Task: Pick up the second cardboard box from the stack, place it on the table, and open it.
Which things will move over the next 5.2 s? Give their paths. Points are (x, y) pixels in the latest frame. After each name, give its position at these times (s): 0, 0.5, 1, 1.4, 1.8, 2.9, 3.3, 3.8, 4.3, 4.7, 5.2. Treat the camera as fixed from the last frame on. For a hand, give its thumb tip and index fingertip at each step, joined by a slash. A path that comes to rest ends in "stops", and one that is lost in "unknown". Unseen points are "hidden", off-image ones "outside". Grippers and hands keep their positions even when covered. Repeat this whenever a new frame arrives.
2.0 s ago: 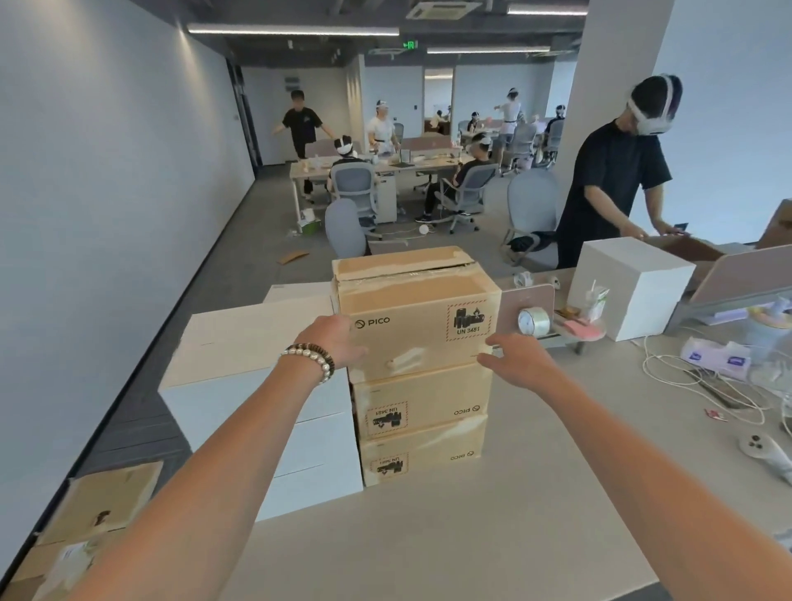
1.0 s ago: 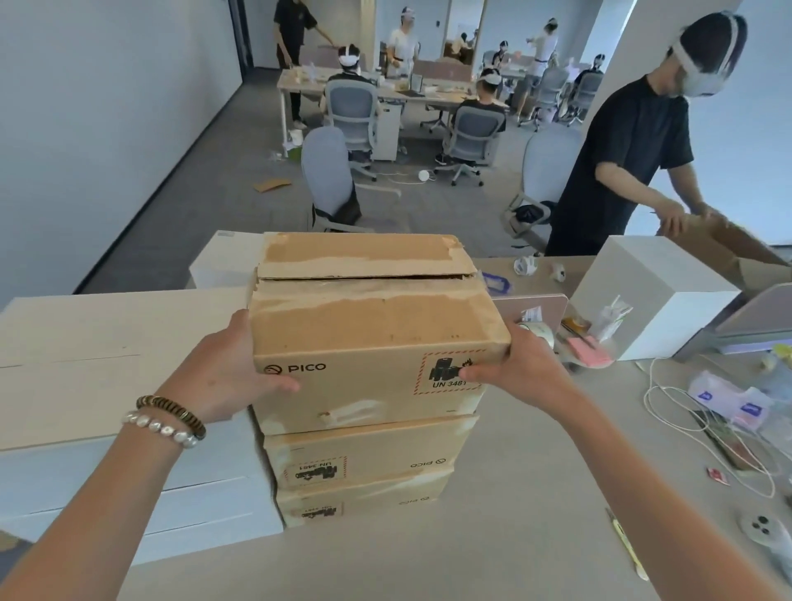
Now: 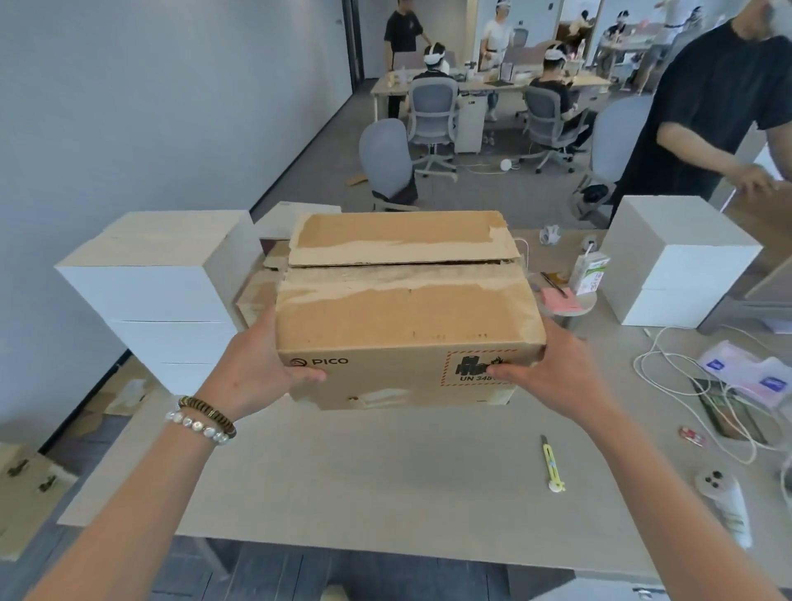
brown PICO cardboard box with loose flaps: (406, 310) (432, 418) (413, 459) (401, 454) (397, 443) (393, 460) (393, 477) (396, 482) (399, 517) (400, 524) (400, 498)
left hand: (326, 373)/(297, 312) (359, 486)/(336, 409) (351, 524)/(330, 457) (344, 517)/(323, 453) (340, 509)/(316, 447) (311, 486)/(312, 500) (329, 525)/(329, 468) (340, 546)/(332, 505) (340, 583)/(334, 523) (342, 509)/(333, 466) (349, 423)/(338, 392)
right hand: (489, 371)/(508, 320) (515, 492)/(529, 434) (481, 522)/(494, 469) (459, 514)/(479, 457) (442, 507)/(472, 457) (488, 488)/(476, 514) (450, 529)/(464, 474) (464, 551)/(467, 502) (451, 561)/(467, 508) (451, 502)/(465, 471) (449, 426)/(458, 399)

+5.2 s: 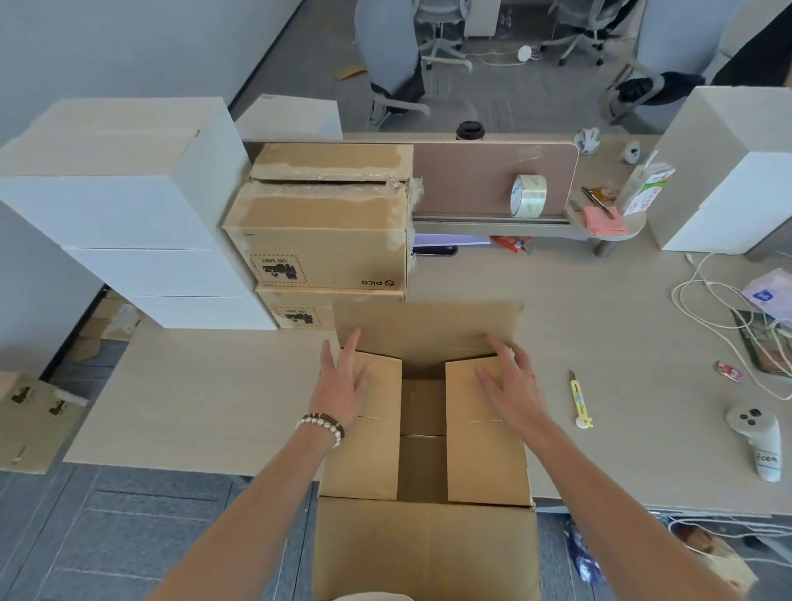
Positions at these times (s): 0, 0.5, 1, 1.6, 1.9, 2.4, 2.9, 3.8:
brown PICO cardboard box with loose flaps: (426, 440) (423, 456) (419, 469) (406, 409) (404, 403) (404, 412) (406, 411) (397, 413)
left hand: (368, 365)/(353, 330) (366, 376)/(345, 346) (361, 373)/(344, 363) (351, 315)/(336, 308) (351, 313)/(333, 302) (384, 380)/(373, 357) (382, 409)/(380, 386) (334, 378)/(339, 350)
right hand: (481, 367)/(491, 337) (472, 382)/(487, 350) (463, 378)/(475, 364) (444, 324)/(457, 315) (441, 317)/(458, 304) (408, 391)/(418, 370) (412, 405)/(422, 389) (442, 379)/(435, 354)

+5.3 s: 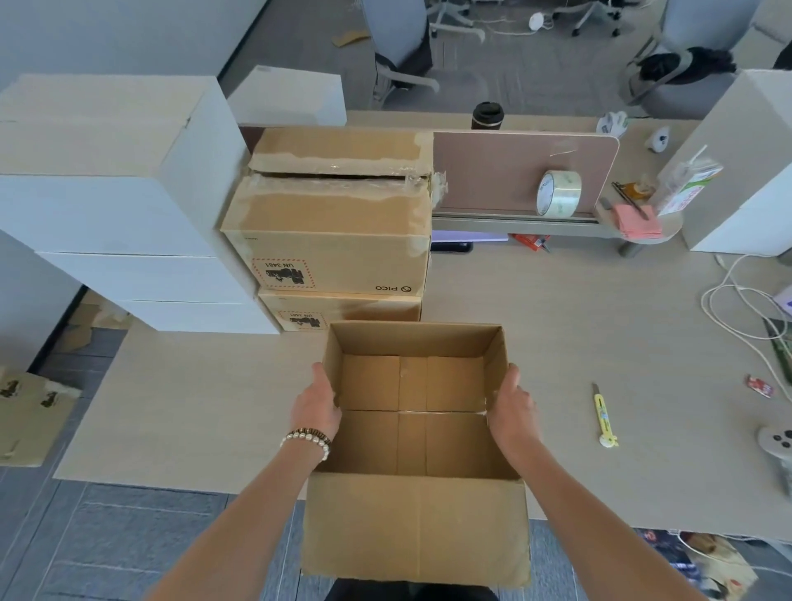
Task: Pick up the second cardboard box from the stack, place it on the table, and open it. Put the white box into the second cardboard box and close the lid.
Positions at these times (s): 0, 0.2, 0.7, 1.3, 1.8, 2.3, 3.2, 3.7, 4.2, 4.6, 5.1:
brown PICO cardboard box with loose flaps: (417, 427) (417, 424) (413, 419) (425, 408) stops
white box: (111, 164) (111, 164) (111, 164) (111, 164) (111, 164) (120, 170) (109, 169) (47, 201) (77, 244) (179, 293) (372, 339)
left hand: (329, 401)/(322, 378) (331, 394)/(320, 372) (335, 395)/(315, 381) (258, 368)/(230, 349) (95, 292)/(65, 274) (33, 240)/(12, 226) (5, 232)/(30, 194) outside outside (48, 457)/(78, 385) (287, 467)/(278, 403)
right hand: (501, 410)/(506, 377) (498, 396)/(506, 368) (486, 398)/(512, 363) (397, 370)/(414, 329) (197, 283)/(233, 230) (143, 231)/(216, 190) (116, 227)/(182, 165) (91, 265)/(135, 197) (131, 329)/(183, 262) (258, 397)/(299, 302) (462, 449)/(486, 373)

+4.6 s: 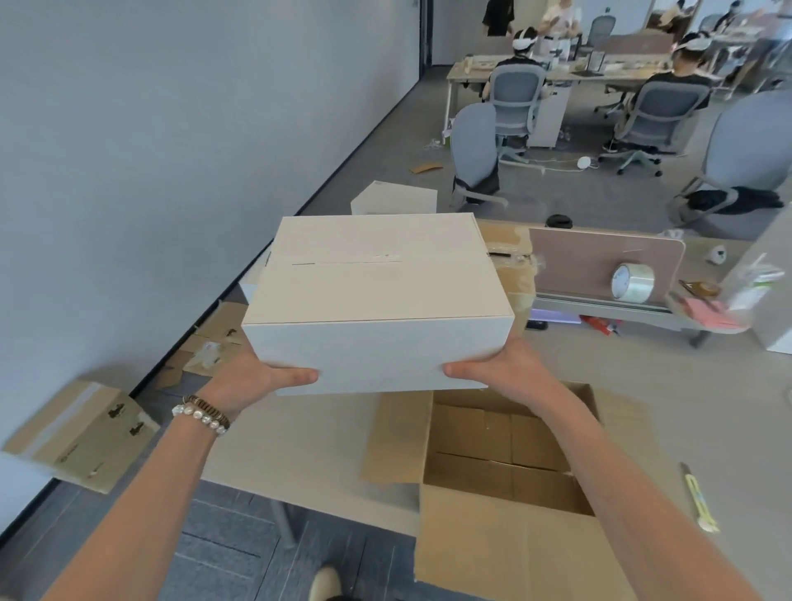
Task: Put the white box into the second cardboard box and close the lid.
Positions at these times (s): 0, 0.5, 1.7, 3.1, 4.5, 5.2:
white box: (379, 304) (524, 361) (543, 427) (525, 428) (529, 418) (529, 418)
left hand: (321, 380)/(316, 351) (452, 433)/(441, 388) (488, 477)/(466, 435) (480, 467)/(437, 406) (432, 398)/(425, 379) (465, 444)/(458, 415)
right hand: (443, 370)/(461, 318) (592, 441)/(604, 388) (600, 499)/(607, 446) (581, 484)/(609, 436) (691, 473)/(696, 438) (586, 459)/(584, 432)

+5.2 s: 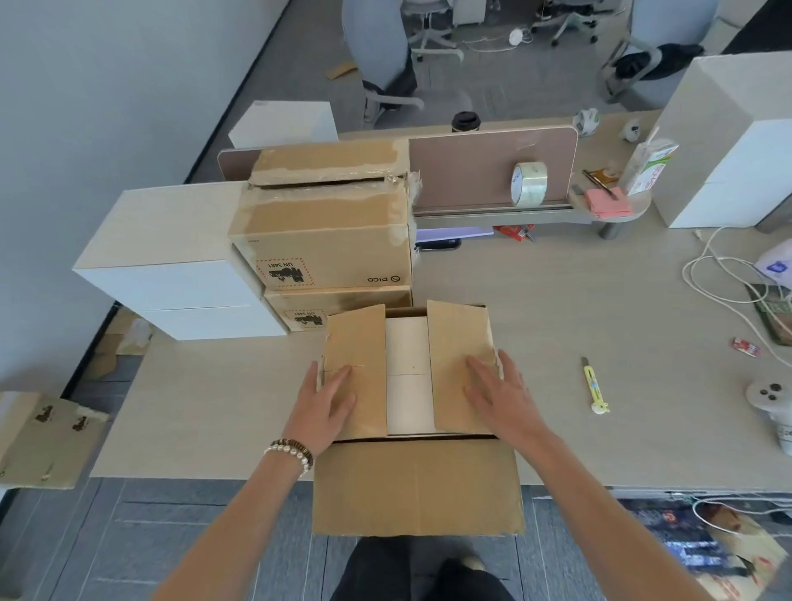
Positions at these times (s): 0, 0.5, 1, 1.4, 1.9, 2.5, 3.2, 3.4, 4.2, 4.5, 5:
brown PICO cardboard box with loose flaps: (412, 399) (410, 400) (410, 399) (411, 401) (409, 388) (408, 382) (411, 379) (411, 379) (421, 392) (421, 394) (423, 403)
left hand: (353, 396)/(348, 366) (362, 395)/(354, 359) (326, 416)/(339, 393) (310, 475)/(326, 428) (321, 430)/(299, 393) (342, 391)/(315, 344) (351, 359)/(318, 341) (350, 360)/(317, 342) (342, 319)/(327, 322) (350, 316)/(331, 321) (339, 322)/(343, 336)
right hand: (469, 386)/(470, 357) (455, 387)/(459, 350) (488, 410)/(479, 383) (510, 450)/(500, 410) (495, 431)/(498, 414) (478, 377)/(504, 347) (469, 359)/(491, 342) (470, 361)/(496, 340) (472, 323)/(499, 310) (465, 325)/(494, 312) (481, 330)/(488, 334)

